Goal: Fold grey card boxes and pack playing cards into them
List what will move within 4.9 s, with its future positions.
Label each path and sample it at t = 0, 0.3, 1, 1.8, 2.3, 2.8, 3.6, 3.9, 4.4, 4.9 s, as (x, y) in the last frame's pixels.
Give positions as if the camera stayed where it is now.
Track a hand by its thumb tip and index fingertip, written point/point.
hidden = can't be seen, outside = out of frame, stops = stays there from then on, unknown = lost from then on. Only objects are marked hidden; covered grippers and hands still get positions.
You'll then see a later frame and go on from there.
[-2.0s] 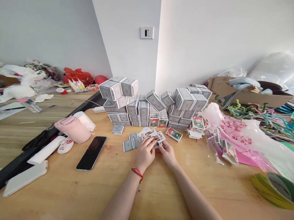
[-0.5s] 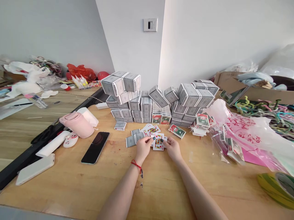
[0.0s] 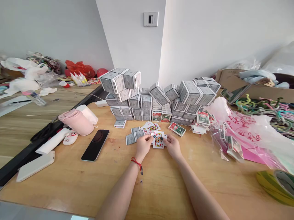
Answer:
left hand: (154, 137)/(154, 141) (154, 137)/(154, 141) (154, 137)/(155, 140) (159, 142)/(160, 140) (159, 141)/(156, 142) (155, 138)/(155, 143) (153, 138)/(153, 139) (156, 138)/(156, 139) (153, 138)/(154, 140) (148, 135)/(150, 139)

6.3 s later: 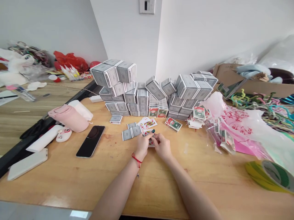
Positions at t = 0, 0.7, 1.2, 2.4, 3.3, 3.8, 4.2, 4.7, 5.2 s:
grey-backed face playing card: (152, 141) (155, 135) (154, 136) (153, 141) (152, 141) (152, 142) (153, 143) (152, 145) (153, 134)
left hand: (155, 132)/(153, 132) (151, 133)/(152, 128) (148, 133)/(150, 130) (150, 134)/(155, 135) (153, 133)/(153, 135) (153, 134)/(155, 137) (153, 136)/(153, 141) (152, 134)/(150, 140) (153, 134)/(152, 133)
right hand: (153, 138)/(155, 142) (160, 133)/(158, 134) (158, 134)/(157, 131) (158, 133)/(157, 134) (154, 136)/(154, 136) (154, 138)/(155, 139) (152, 140)/(154, 142) (154, 138)/(155, 141) (157, 134)/(158, 133)

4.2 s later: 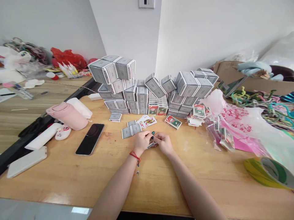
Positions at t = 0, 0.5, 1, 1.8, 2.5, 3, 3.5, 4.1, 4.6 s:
grey-backed face playing card: (152, 141) (152, 142) (153, 132) (152, 138) (152, 140) (154, 135) (153, 134) (156, 137) (156, 136)
left hand: (152, 133)/(152, 138) (152, 132)/(150, 138) (152, 132)/(151, 131) (151, 131)/(152, 132) (152, 133)/(153, 135) (150, 132)/(153, 129) (148, 129)/(150, 129) (152, 136)/(154, 134) (152, 135)/(153, 132)
right hand: (152, 137)/(153, 140) (153, 136)/(155, 139) (157, 132)/(157, 131) (156, 134)/(157, 137) (156, 137)/(159, 140) (159, 132)/(161, 135) (157, 132)/(158, 133) (160, 134)/(161, 135) (159, 133)/(161, 135)

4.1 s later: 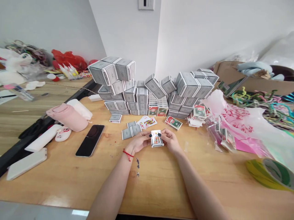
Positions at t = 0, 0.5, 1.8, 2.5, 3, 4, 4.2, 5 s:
grey-backed face playing card: (157, 138) (156, 137) (157, 134) (155, 135) (155, 135) (151, 142) stops
left hand: (153, 137)/(155, 135) (152, 136)/(153, 133) (154, 132)/(154, 129) (150, 132)/(151, 129) (150, 132)/(151, 130) (147, 134)/(151, 137) (147, 132)/(151, 133) (153, 136)/(155, 132)
right hand: (160, 135)/(161, 136) (160, 134)/(161, 136) (161, 132)/(162, 131) (159, 132)/(159, 131) (158, 133)/(159, 131) (153, 141)/(149, 142) (151, 141)/(149, 142) (151, 140)/(150, 143)

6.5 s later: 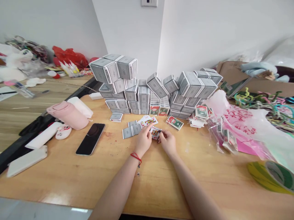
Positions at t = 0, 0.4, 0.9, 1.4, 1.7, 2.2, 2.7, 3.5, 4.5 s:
grey-backed face playing card: (156, 134) (156, 134) (156, 134) (152, 127) (154, 128) (158, 133) stops
grey-backed spade playing card: hidden hidden (159, 133) (162, 131) (164, 129) (162, 132) stops
left hand: (150, 132)/(154, 124) (151, 131)/(155, 128) (150, 131)/(152, 128) (146, 129)/(146, 127) (152, 134)/(152, 130) (159, 140)/(159, 139) (157, 139)/(157, 126) (157, 140)/(157, 130) (157, 140)/(156, 130)
right hand: (160, 132)/(158, 135) (160, 131)/(157, 133) (160, 131)/(157, 130) (166, 128)/(161, 127) (168, 127)/(165, 125) (163, 130)/(161, 127) (164, 129)/(162, 126) (160, 132)/(161, 125) (158, 134)/(161, 126)

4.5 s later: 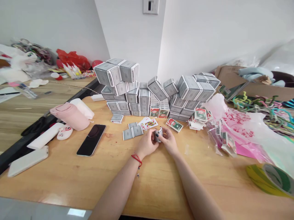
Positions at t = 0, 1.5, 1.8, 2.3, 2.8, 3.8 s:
left hand: (157, 142)/(157, 132) (157, 143)/(158, 134) (157, 142)/(158, 133) (158, 144)/(160, 131) (158, 136)/(158, 129) (158, 141)/(158, 129)
right hand: (158, 135)/(161, 128) (156, 139)/(159, 131) (156, 139)/(160, 131) (158, 137)/(165, 130) (156, 140)/(162, 128) (161, 138)/(163, 125)

